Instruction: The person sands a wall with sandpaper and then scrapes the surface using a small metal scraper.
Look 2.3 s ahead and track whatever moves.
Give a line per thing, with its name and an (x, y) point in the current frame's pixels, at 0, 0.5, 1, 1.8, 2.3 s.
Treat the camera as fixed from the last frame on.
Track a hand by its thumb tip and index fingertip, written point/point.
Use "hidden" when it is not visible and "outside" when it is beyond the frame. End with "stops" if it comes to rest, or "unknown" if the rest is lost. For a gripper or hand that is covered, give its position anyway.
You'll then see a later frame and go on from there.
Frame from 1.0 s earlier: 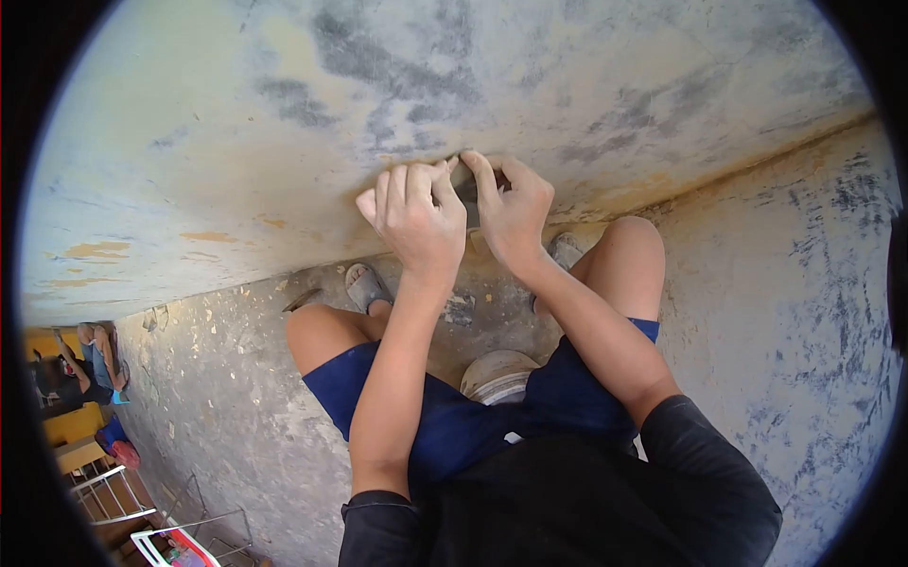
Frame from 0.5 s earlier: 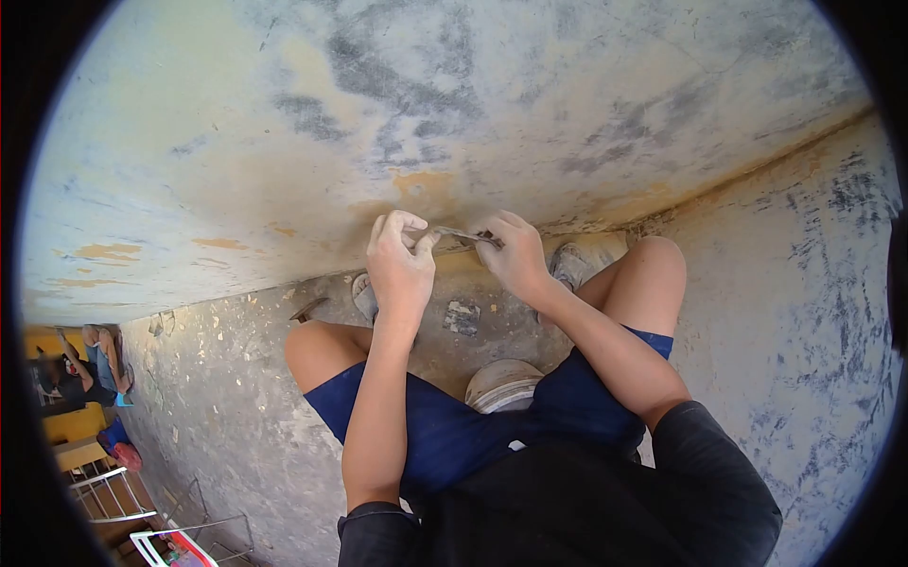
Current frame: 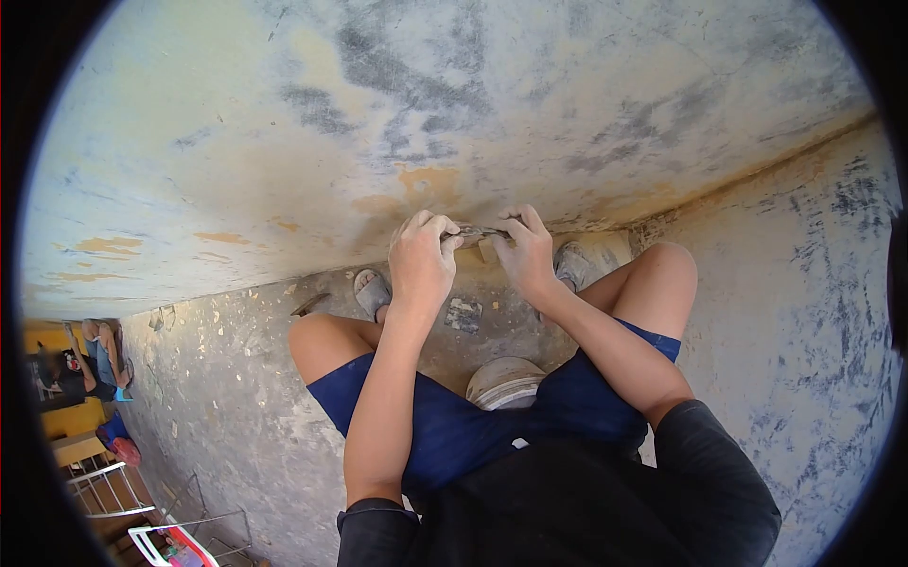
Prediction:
left hand: (458, 240)/(450, 230) (446, 234)/(444, 231) (463, 222)/(459, 223) (461, 209)/(458, 211) (452, 209)/(451, 214)
right hand: (495, 235)/(494, 226) (490, 240)/(491, 232) (477, 216)/(481, 213) (477, 204)/(482, 208) (471, 206)/(473, 206)

